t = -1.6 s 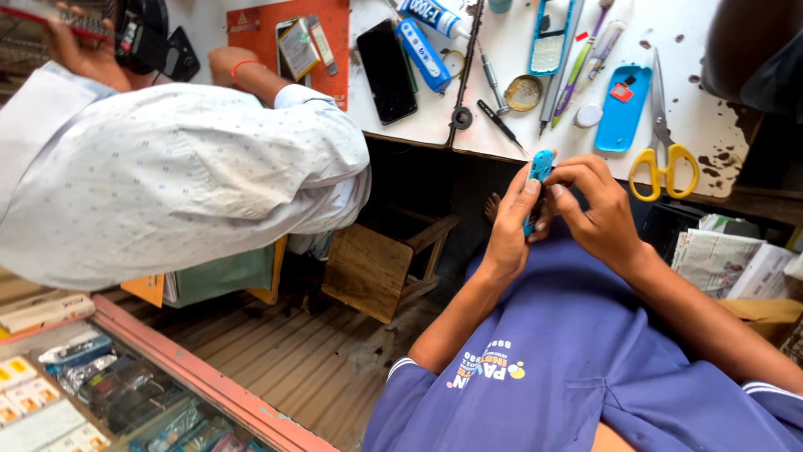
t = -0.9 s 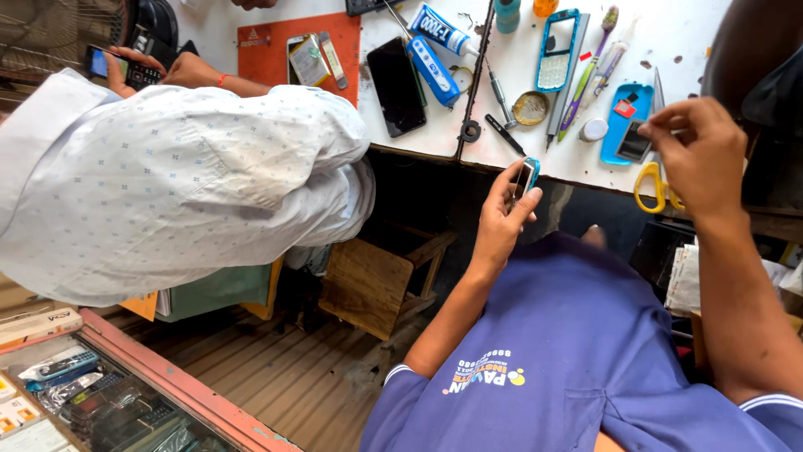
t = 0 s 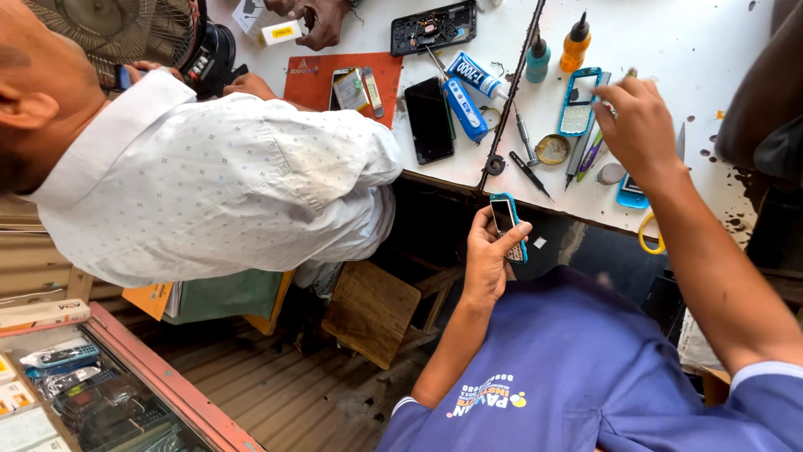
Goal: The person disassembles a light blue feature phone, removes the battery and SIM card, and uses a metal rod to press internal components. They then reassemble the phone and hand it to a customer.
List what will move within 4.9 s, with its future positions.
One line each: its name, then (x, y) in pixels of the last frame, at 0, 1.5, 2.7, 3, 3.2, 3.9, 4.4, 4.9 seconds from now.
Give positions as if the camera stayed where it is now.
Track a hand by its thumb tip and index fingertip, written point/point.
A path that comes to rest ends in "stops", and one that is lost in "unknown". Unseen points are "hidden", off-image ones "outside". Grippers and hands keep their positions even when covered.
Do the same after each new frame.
light blue feature phone body with circuit board: (508, 229) (513, 215) (566, 321) (505, 281) (496, 278) (527, 281) (541, 284) (531, 287)
light blue front housing with keypad: (578, 103) (580, 105) (607, 251) (552, 257) (552, 279) (540, 261) (550, 253) (557, 248)
left hand: (526, 225)/(508, 206) (496, 217)/(498, 194) (557, 356)/(555, 277) (520, 305)/(502, 253) (510, 298)/(498, 256) (543, 298)/(553, 265) (527, 303)/(552, 275) (525, 304)/(545, 272)
right hand: (599, 109)/(599, 100) (583, 108)/(611, 85) (617, 264)/(638, 221) (576, 282)/(556, 278) (571, 296)/(560, 293) (546, 277)/(549, 268) (543, 298)/(553, 252) (550, 291)/(561, 251)

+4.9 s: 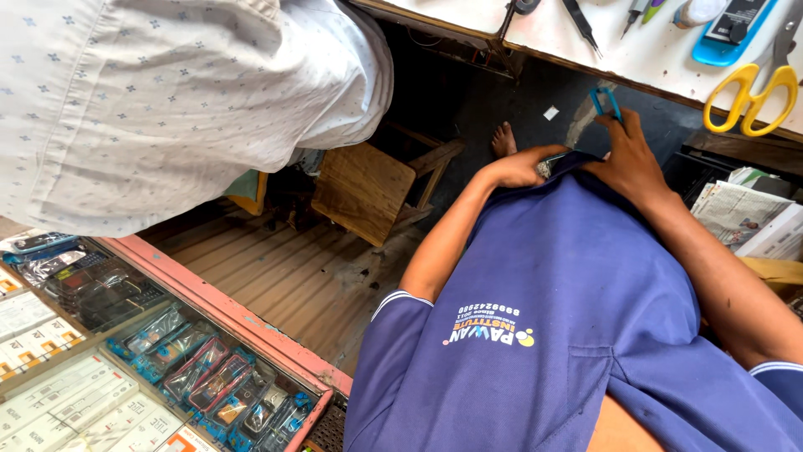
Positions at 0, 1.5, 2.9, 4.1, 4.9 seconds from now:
light blue feature phone body with circuit board: (552, 163) (568, 69) (627, 49) (694, 106) (644, 133)
light blue front housing with keypad: (606, 104) (585, 61) (627, 49) (694, 106) (644, 133)
light blue inner rear frame: hidden (562, 71) (628, 43) outside outside
left hand: (542, 183)/(571, 146) (580, 101)/(554, 42) (641, 73)/(618, 11) (655, 58)/(676, 21) (642, 118)/(646, 89)
right hand: (578, 166)/(599, 116) (588, 107)/(599, 53) (640, 96)/(654, 38) (695, 123)/(728, 83) (657, 131)/(660, 117)

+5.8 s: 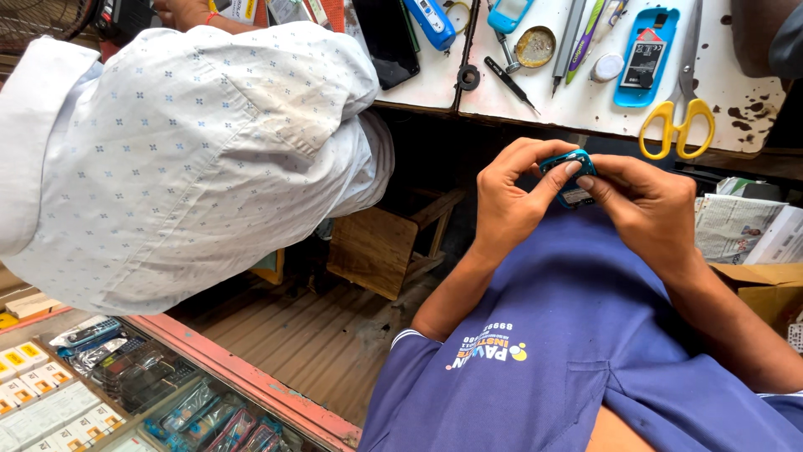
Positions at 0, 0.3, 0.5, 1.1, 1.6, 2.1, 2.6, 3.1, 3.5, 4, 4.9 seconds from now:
light blue feature phone body with circuit board: (570, 178) (572, 173) (578, 175) (562, 241) (560, 240) (562, 232) (568, 194) (565, 197) (565, 214) (568, 223) (565, 206)
light blue front housing with keypad: (570, 178) (572, 169) (578, 170) (562, 241) (560, 240) (562, 232) (568, 194) (565, 197) (565, 214) (568, 223) (565, 203)
left hand: (574, 164)/(573, 148) (576, 174)/(574, 156) (579, 175)/(577, 156) (574, 223)/(574, 200) (570, 223)/(570, 199) (567, 231)/(558, 188) (548, 213)/(538, 171) (541, 197)/(535, 159) (563, 212)/(563, 176) (570, 215)/(567, 187) (567, 212)/(563, 188)
right hand: (585, 178)/(588, 155) (590, 174)/(598, 157) (595, 178)/(603, 158) (597, 215)/(594, 198) (590, 217)/(590, 202) (593, 213)/(592, 198) (600, 181)/(605, 167) (590, 198)/(592, 186) (583, 196)/(584, 189) (587, 195)/(584, 193) (582, 202)/(586, 190)

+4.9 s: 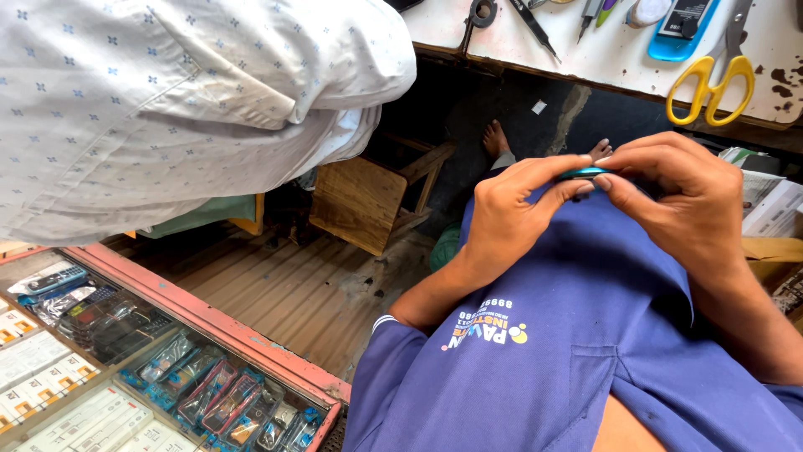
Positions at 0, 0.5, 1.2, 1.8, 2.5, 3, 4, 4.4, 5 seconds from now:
light blue feature phone body with circuit board: (582, 178) (588, 177) (582, 218) (594, 228) (606, 257) (611, 262) (616, 240) (601, 197) (580, 183)
light blue front housing with keypad: (582, 175) (588, 175) (582, 214) (601, 226) (608, 256) (614, 260) (617, 237) (601, 194) (580, 183)
left hand: (585, 184)/(584, 157) (576, 177)/(582, 159) (589, 218)/(593, 194) (596, 239)/(600, 219) (605, 262)/(616, 239) (609, 266)/(616, 244) (604, 246)/(613, 224) (588, 209)/(594, 181) (568, 177)/(570, 141)
right hand: (601, 176)/(608, 162) (591, 179)/(601, 166) (611, 221)/(613, 202) (617, 236)/(622, 218) (627, 269)/(625, 249) (621, 265)/(629, 252) (626, 243)/(636, 236) (627, 209)/(636, 199) (620, 180)/(620, 158)

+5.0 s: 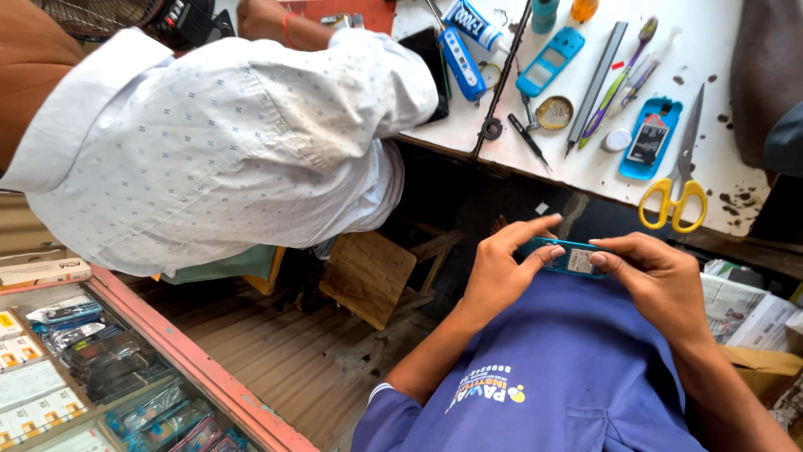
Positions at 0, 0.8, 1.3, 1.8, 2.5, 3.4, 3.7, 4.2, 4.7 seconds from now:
light blue feature phone body with circuit board: (565, 257) (516, 267) (521, 278) (538, 276) (516, 244) hidden hidden (560, 77) (576, 211)
light blue front housing with keypad: (565, 257) (516, 267) (521, 278) (538, 276) (516, 244) hidden hidden (560, 77) (576, 211)
light blue inner rear frame: (550, 62) (550, 62) (550, 62) (550, 62) (550, 62) (616, 35) (611, 37) (651, 34) (673, 162)
small black phone component: (666, 108) (666, 108) (666, 108) (666, 108) hidden outside outside outside hidden
left hand: (553, 250)/(554, 222) (509, 235)/(522, 227) (516, 241)/(531, 229) (540, 267)/(544, 232) (517, 233)/(518, 208) (584, 75)/(597, 43) (587, 80)/(584, 43) (598, 82)/(596, 46) (596, 187)/(619, 163)
right hand: (598, 259)/(597, 241) (789, 380)/(642, 400) (717, 172)/(629, 156) outside (684, 162)/(689, 148) (749, 119)/(775, 84) outside outside (646, 165)/(651, 154)

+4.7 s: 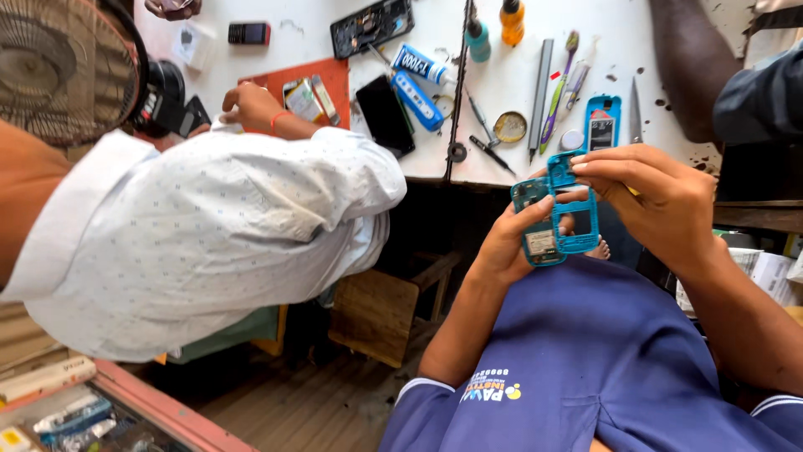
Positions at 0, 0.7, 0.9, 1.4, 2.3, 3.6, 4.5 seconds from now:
light blue feature phone body with circuit board: (537, 222) (547, 227) (548, 228) (549, 246) (544, 259) (541, 217) (572, 204)
light blue front housing with keypad: (537, 222) (547, 227) (548, 228) (549, 246) (544, 259) (541, 217) (572, 204)
light blue inner rear frame: (573, 203) (584, 215) (589, 216) (593, 247) (575, 273) (585, 212) (591, 192)
left hand: (548, 198)/(565, 170) (561, 209)/(566, 172) (561, 210)/(566, 174) (575, 233)/(581, 207) (563, 253)/(563, 248) (522, 191)/(544, 173) (577, 191)/(572, 168)
right hand: (583, 174)/(584, 165) (586, 198)/(581, 184) (589, 201)/(584, 183) (589, 224)/(592, 186) (572, 250)/(564, 238) (593, 197)/(591, 174) (585, 208)/(589, 178)

